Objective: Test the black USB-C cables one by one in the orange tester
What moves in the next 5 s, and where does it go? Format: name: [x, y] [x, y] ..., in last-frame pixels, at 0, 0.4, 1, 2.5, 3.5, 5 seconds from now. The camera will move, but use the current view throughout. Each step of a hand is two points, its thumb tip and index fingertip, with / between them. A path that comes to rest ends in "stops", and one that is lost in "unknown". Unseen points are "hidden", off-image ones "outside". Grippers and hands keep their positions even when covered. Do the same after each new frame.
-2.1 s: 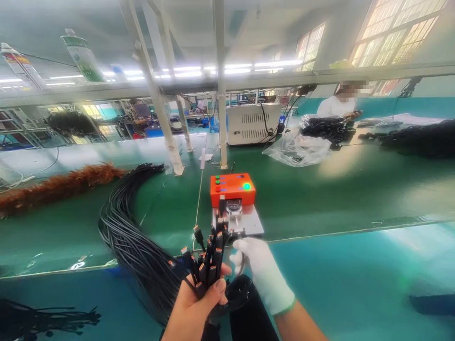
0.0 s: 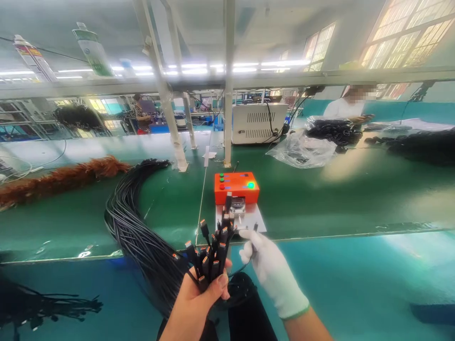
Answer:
bundle of black USB-C cables: [211, 262] [211, 262] [211, 264] [210, 262] [212, 262] [216, 272]
left hand: [228, 273]/[229, 263] [229, 272]/[230, 263] [230, 273]/[229, 265] [227, 270]/[231, 259] [228, 273]/[230, 261] [233, 286]/[230, 281]
right hand: [251, 231]/[242, 232] [266, 225]/[255, 226] [238, 241]/[237, 247] [235, 234]/[231, 239] [235, 233]/[233, 239] [228, 263]/[225, 232]

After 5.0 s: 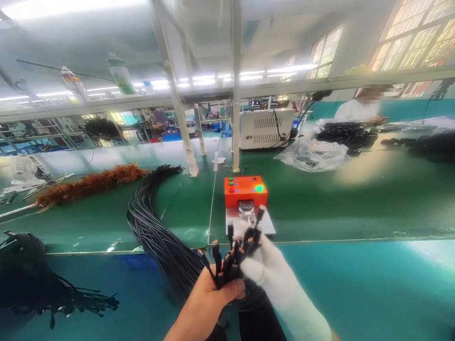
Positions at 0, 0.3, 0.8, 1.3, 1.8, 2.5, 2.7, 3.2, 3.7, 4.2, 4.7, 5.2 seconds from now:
bundle of black USB-C cables: [227, 265] [233, 271] [238, 273] [219, 256] [211, 257] [214, 255] [214, 253] [220, 251] [225, 260] [214, 253] stops
black USB-C cable: hidden hidden hidden [250, 252] [259, 258] [254, 255] [254, 255] hidden hidden hidden hidden hidden
black USB-C cable: hidden hidden hidden hidden hidden hidden hidden hidden hidden [252, 264] [257, 259] [253, 254]
left hand: [244, 279]/[241, 275] [246, 286]/[248, 282] [245, 287]/[246, 282] [233, 260]/[234, 259] [226, 258]/[226, 258] [230, 259]/[225, 251] [229, 258]/[227, 251] [231, 261]/[231, 255] [239, 269]/[241, 262] [226, 257]/[228, 254] [229, 264]/[230, 264] [230, 262]/[231, 261]
right hand: [239, 256]/[235, 229] [263, 231]/[252, 215] [265, 228]/[247, 222] [237, 252]/[235, 252] [251, 242]/[254, 253] [247, 234]/[245, 242] [245, 235]/[246, 244] [256, 249]/[256, 261] [234, 263]/[233, 254] [248, 249]/[240, 253] [252, 237]/[248, 245] [251, 233]/[245, 241]

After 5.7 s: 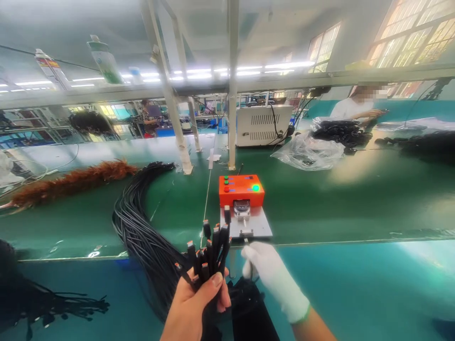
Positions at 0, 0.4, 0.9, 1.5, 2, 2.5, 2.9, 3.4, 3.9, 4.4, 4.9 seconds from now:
bundle of black USB-C cables: [207, 263] [220, 271] [215, 267] [205, 264] [206, 263] [211, 265] [201, 262] [210, 265] [208, 262] [221, 267] [204, 265]
black USB-C cable: hidden hidden hidden hidden hidden [240, 253] [255, 263] [250, 260] [247, 258] hidden hidden
black USB-C cable: hidden hidden hidden hidden hidden hidden hidden hidden hidden [244, 245] [251, 262]
left hand: [223, 270]/[228, 273] [235, 280]/[234, 292] [229, 267]/[230, 276] [226, 268]/[224, 268] [223, 266]/[224, 264] [230, 269]/[230, 269] [222, 266]/[221, 266] [230, 267]/[228, 268] [223, 266]/[224, 265] [235, 272]/[236, 274] [224, 269]/[221, 268]
right hand: [248, 245]/[246, 256] [250, 251]/[232, 240] [239, 254]/[235, 252] [244, 240]/[251, 250] [242, 236]/[247, 245] [257, 250]/[251, 240] [250, 244]/[243, 251] [247, 238]/[241, 244] [246, 236]/[239, 243] [250, 245]/[242, 249] [247, 239]/[242, 245]

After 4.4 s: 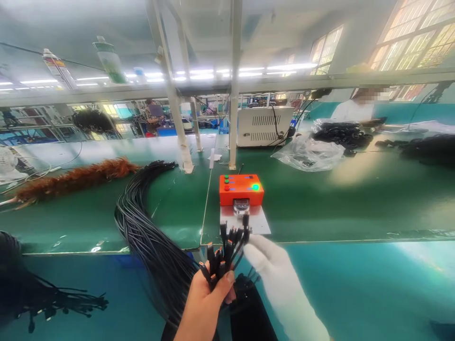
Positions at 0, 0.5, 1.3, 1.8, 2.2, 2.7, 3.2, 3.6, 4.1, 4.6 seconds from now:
bundle of black USB-C cables: [220, 263] [204, 260] [203, 259] [219, 268] [205, 257] [204, 258] stops
black USB-C cable: [243, 242] [249, 259] [250, 257] hidden hidden hidden hidden hidden hidden hidden
left hand: [234, 268]/[234, 270] [223, 264]/[220, 264] [222, 264]/[221, 260] [238, 277]/[235, 272] [220, 259]/[222, 263] [221, 260]/[222, 262] [218, 262]/[222, 256] [220, 258]/[221, 257] [219, 262]/[223, 261] [220, 262]/[223, 261]
right hand: [249, 242]/[240, 246] [246, 237]/[241, 243] [243, 235]/[239, 242] [242, 260]/[239, 263] [244, 252]/[238, 244] [244, 241]/[245, 248] [241, 235]/[244, 244] [244, 243]/[246, 251] [246, 240]/[242, 245] [245, 235]/[241, 240]

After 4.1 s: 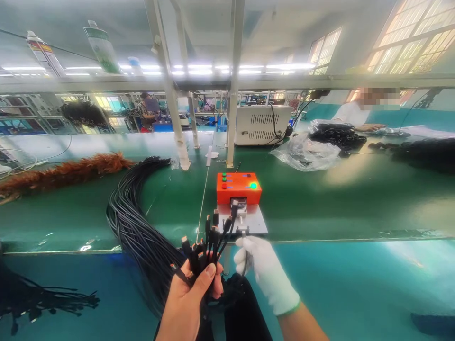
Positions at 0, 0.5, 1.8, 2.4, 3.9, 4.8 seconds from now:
left hand: [215, 262]/[219, 261] [216, 262]/[219, 261] [221, 262]/[221, 259] [220, 261]/[221, 258] [212, 262]/[207, 255] [213, 261]/[215, 259]
right hand: [243, 239]/[238, 244] [242, 234]/[237, 239] [239, 236]/[244, 245] [239, 231]/[240, 237] [239, 238]/[238, 247] [243, 252]/[253, 266]

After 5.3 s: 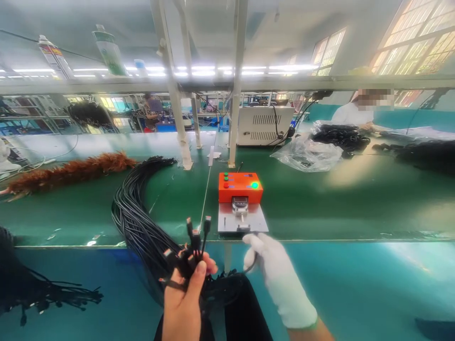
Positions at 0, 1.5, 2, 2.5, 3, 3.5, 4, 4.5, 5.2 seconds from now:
bundle of black USB-C cables: [190, 260] [211, 260] [195, 259] [198, 260] [200, 255] [206, 261] [199, 259] [207, 257] [209, 261]
left hand: [211, 260]/[208, 256] [227, 263]/[224, 264] [212, 256]/[213, 258] [213, 257]/[210, 252] [215, 255]/[215, 255] [219, 259]/[220, 260] [217, 258]/[215, 257] [220, 258]/[222, 255] [221, 261]/[223, 263]
right hand: [248, 234]/[243, 243] [254, 243]/[253, 255] [246, 237]/[241, 247] [244, 231]/[238, 239] [243, 240]/[240, 251] [251, 235]/[242, 244] [243, 234]/[239, 240] [243, 231]/[238, 238] [255, 240]/[253, 249]

